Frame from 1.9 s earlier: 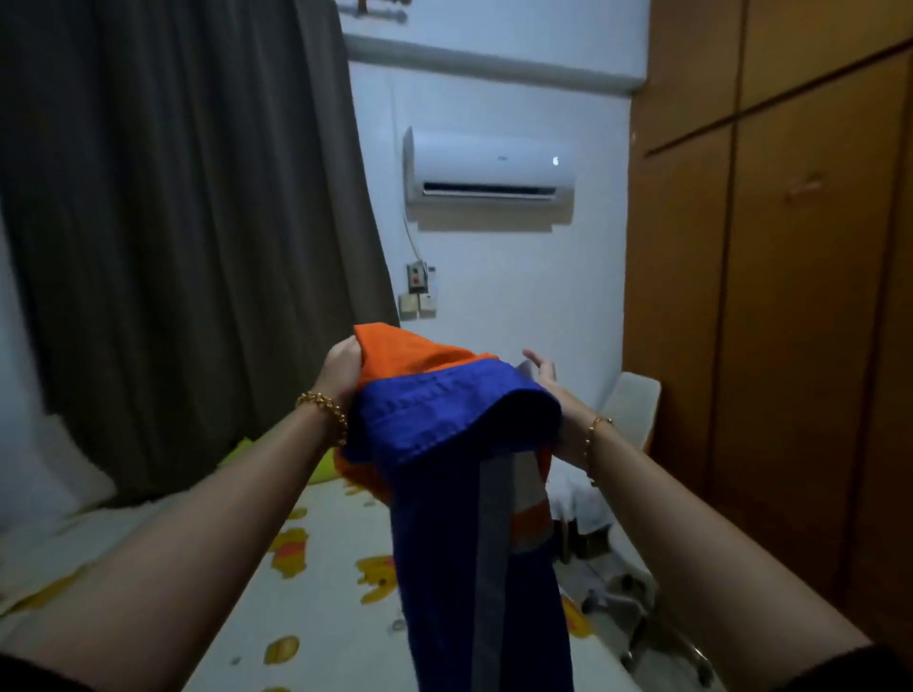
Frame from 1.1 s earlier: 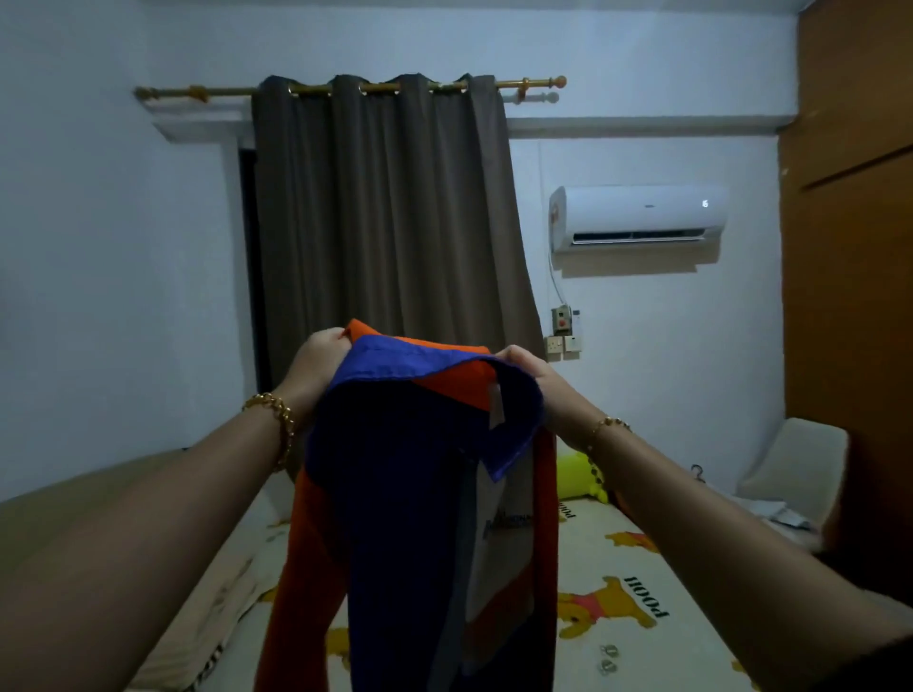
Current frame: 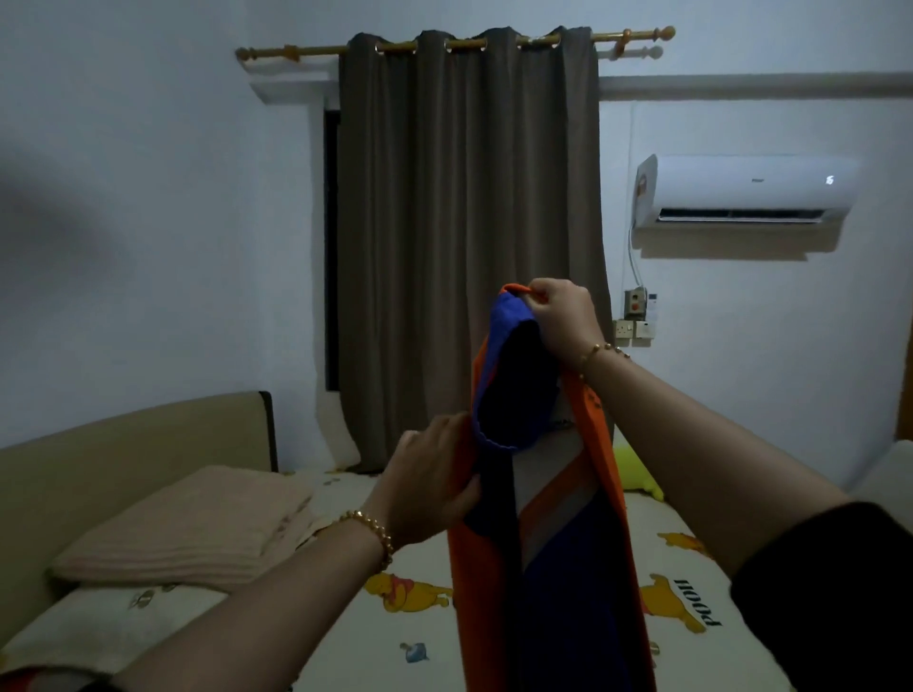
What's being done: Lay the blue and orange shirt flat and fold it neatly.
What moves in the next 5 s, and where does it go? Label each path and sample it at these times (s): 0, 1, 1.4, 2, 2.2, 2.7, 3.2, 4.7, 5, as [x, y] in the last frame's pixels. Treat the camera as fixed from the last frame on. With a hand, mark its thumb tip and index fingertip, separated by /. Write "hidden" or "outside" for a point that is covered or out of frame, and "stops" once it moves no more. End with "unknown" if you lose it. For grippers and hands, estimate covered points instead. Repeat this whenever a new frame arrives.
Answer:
blue and orange long-sleeved shirt: [542, 528] [305, 483] [291, 492] [273, 507] [253, 531] [257, 530] [281, 530] [364, 530] [382, 513]
left hand: [487, 472]/[481, 423] [333, 330]/[334, 309] [258, 328]/[251, 321] [218, 329]/[225, 350] [232, 352]/[241, 373] [267, 367]/[273, 368] [280, 337]/[285, 336] [312, 457]/[298, 413] [283, 440]/[288, 438]
right hand: [522, 292]/[520, 313] [444, 347]/[432, 362] [392, 338]/[390, 325] [405, 361]/[388, 380] [346, 349]/[321, 354] [283, 354]/[275, 347] [294, 513]/[291, 507] [477, 449]/[477, 448] [480, 429]/[464, 433]

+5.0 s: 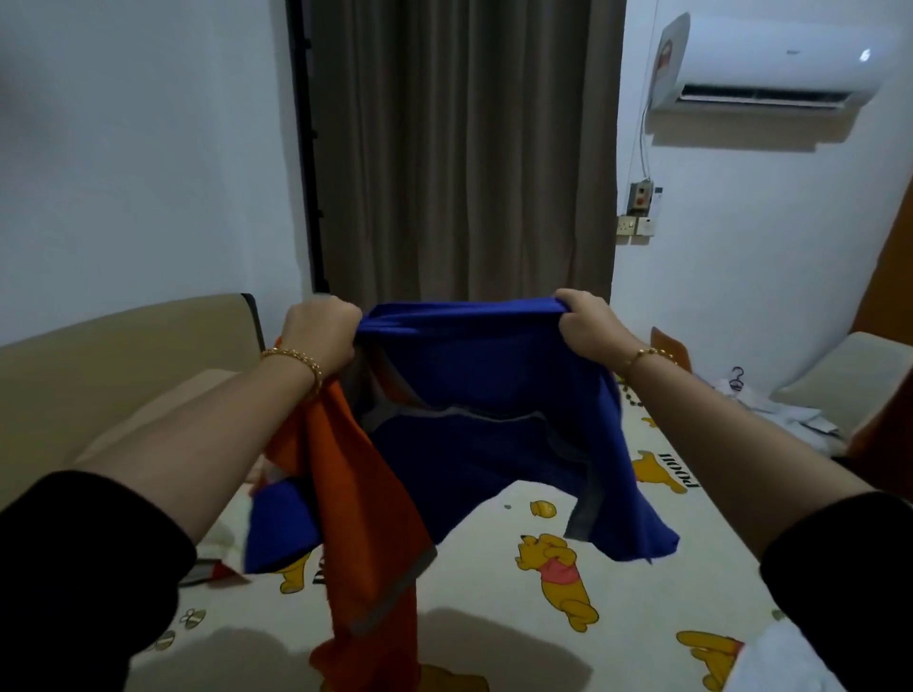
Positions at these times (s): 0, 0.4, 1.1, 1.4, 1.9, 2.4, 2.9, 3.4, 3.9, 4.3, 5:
blue and orange long-sleeved shirt: [464, 399] [478, 414] [458, 505] [454, 431] [449, 280] [435, 550] [434, 553] [429, 581] [428, 643] [434, 646] [437, 630]
left hand: [346, 329]/[349, 327] [407, 347]/[395, 341] [385, 446]/[377, 436] [402, 390]/[400, 380] [390, 258]/[395, 247] [358, 601]/[380, 563] [366, 617]/[368, 597] [324, 673]/[344, 637] outside outside outside
right hand: [567, 313]/[546, 318] [566, 355]/[564, 351] [509, 458]/[518, 443] [507, 366]/[504, 364] [498, 279]/[505, 262] [537, 587]/[530, 569] [543, 592]/[537, 575] [558, 644]/[553, 625] outside outside outside

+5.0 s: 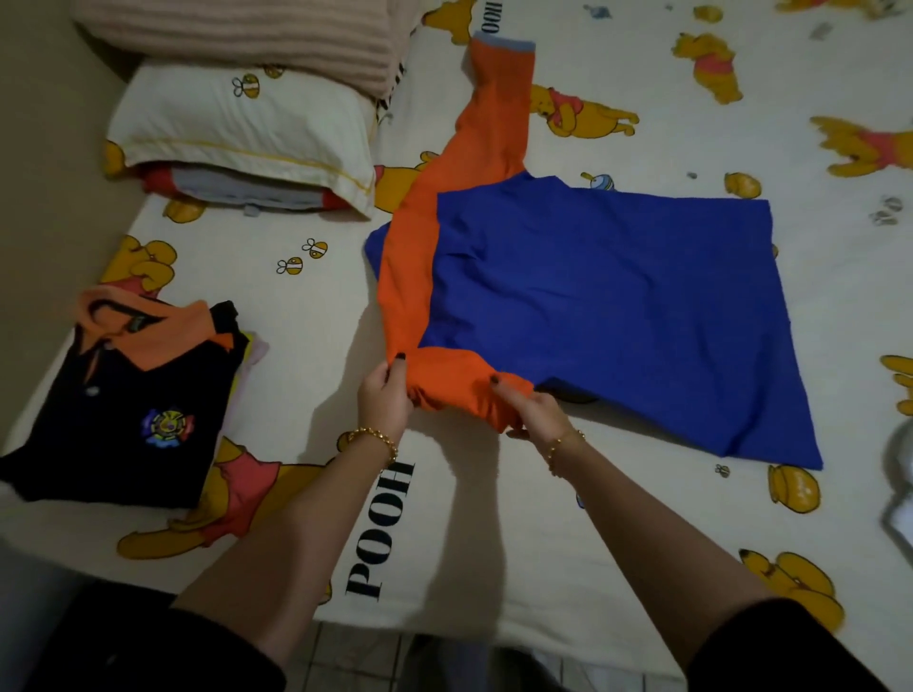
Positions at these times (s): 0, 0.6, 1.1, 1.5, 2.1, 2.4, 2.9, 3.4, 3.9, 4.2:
blue and orange long-sleeved shirt: [571, 300] [570, 300] [573, 307] [580, 313] [580, 309] [580, 309] [580, 309] [556, 331] [512, 328] [504, 323]
left hand: [403, 358]/[410, 381] [427, 371]/[430, 380] [464, 513]/[459, 503] [535, 635]/[516, 609] [474, 666]/[473, 645] [422, 518]/[425, 509] [359, 343]/[365, 350] [373, 296]/[389, 337] [325, 287]/[331, 299] [312, 308]/[296, 310]
right hand: [490, 384]/[491, 393] [512, 400]/[515, 418] [565, 565]/[577, 564] [610, 625]/[607, 612] [648, 650]/[636, 633] [581, 528]/[572, 523] [470, 318]/[458, 318] [437, 231]/[418, 214] [398, 231]/[391, 218] [390, 253]/[373, 223]

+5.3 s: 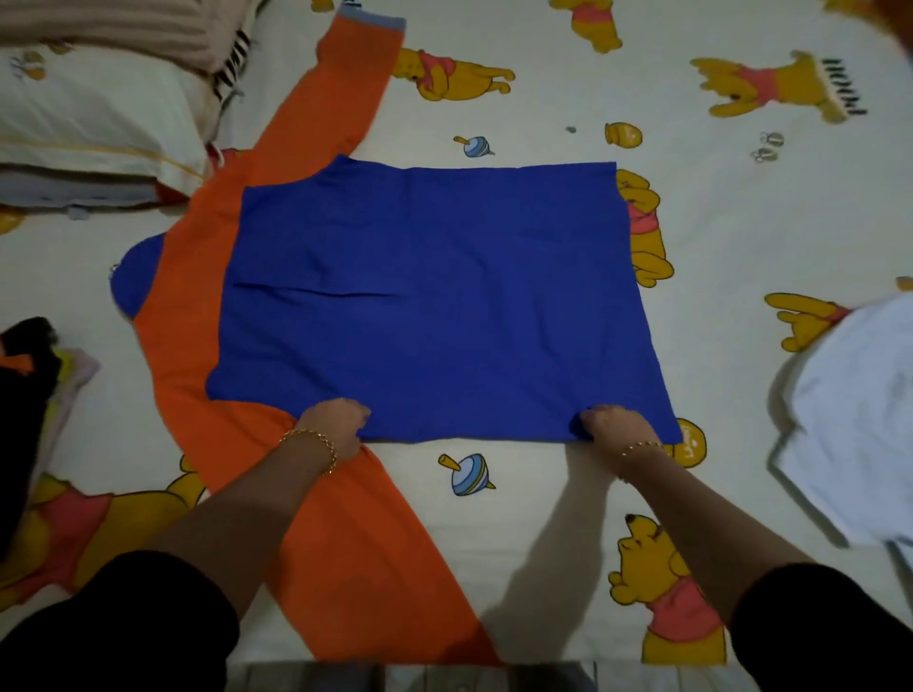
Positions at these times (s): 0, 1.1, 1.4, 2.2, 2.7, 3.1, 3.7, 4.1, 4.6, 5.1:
blue and orange long-sleeved shirt: [407, 302] [424, 294] [419, 298] [411, 289] [419, 291] [437, 290] [441, 302] [419, 312] [419, 312] [384, 283]
left hand: [352, 432]/[359, 426] [271, 525]/[269, 522] [285, 631]/[287, 612] outside [270, 590]/[260, 540] [266, 566]/[254, 514] [224, 477]/[223, 431] [274, 237]/[272, 210] [313, 100]/[310, 94] [327, 70]/[312, 87]
right hand: [594, 426]/[585, 419] [394, 519]/[411, 538] [383, 610]/[408, 609] [449, 658]/[450, 647] [333, 599]/[334, 538] [317, 555]/[335, 495] [315, 475]/[329, 459] [401, 221]/[404, 214] [397, 82]/[398, 80] [376, 35]/[375, 42]

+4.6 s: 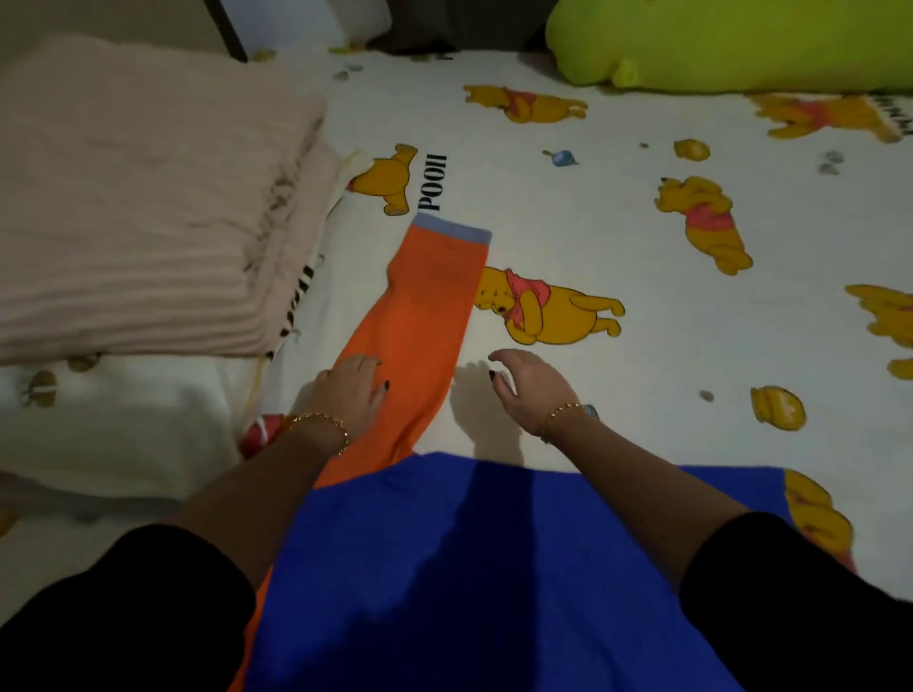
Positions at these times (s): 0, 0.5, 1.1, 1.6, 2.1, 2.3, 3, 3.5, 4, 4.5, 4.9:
blue and orange long-sleeved shirt: [492, 599] [445, 531] [426, 502] [459, 528] [488, 639] [492, 652] [489, 636] [505, 597] [488, 571] [477, 564] [482, 540]
left hand: [384, 382]/[380, 362] [400, 305]/[379, 310] [414, 264]/[405, 262] [384, 314]/[378, 327] [278, 486]/[260, 512] [235, 589]/[218, 595] outside/[147, 631] outside outside outside [358, 676]/[365, 667]
right hand: [496, 374]/[493, 357] [462, 270]/[461, 279] [483, 237]/[476, 223] [499, 301]/[495, 304] [364, 445]/[366, 442] [302, 504]/[286, 472] [302, 581]/[294, 531] outside outside outside outside/[728, 687]

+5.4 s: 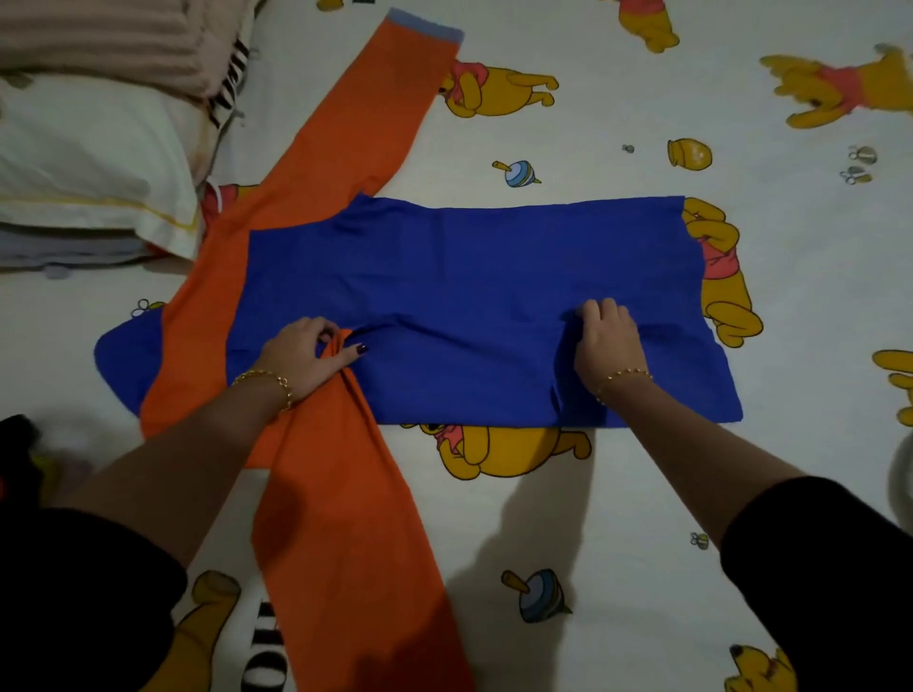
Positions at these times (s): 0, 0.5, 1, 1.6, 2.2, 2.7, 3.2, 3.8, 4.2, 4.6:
blue and orange long-sleeved shirt: [442, 314] [420, 308] [411, 313] [409, 299] [431, 308] [430, 308] [429, 305] [437, 303] [439, 309] [439, 311]
left hand: [366, 348]/[337, 337] [246, 453]/[236, 369] [198, 420]/[219, 380] [178, 320]/[189, 298] [304, 307]/[304, 303] [309, 311]/[306, 310] [363, 295]/[345, 287] [375, 292]/[352, 256] [369, 392]/[391, 324] [392, 421]/[386, 356]
right hand: [591, 332]/[589, 314] [383, 353]/[365, 314] [365, 331]/[361, 317] [368, 307]/[379, 333] [404, 334]/[401, 359] [508, 336]/[511, 359] [587, 292]/[594, 315] [593, 278]/[594, 241] [590, 334]/[590, 292] [578, 414]/[584, 343]

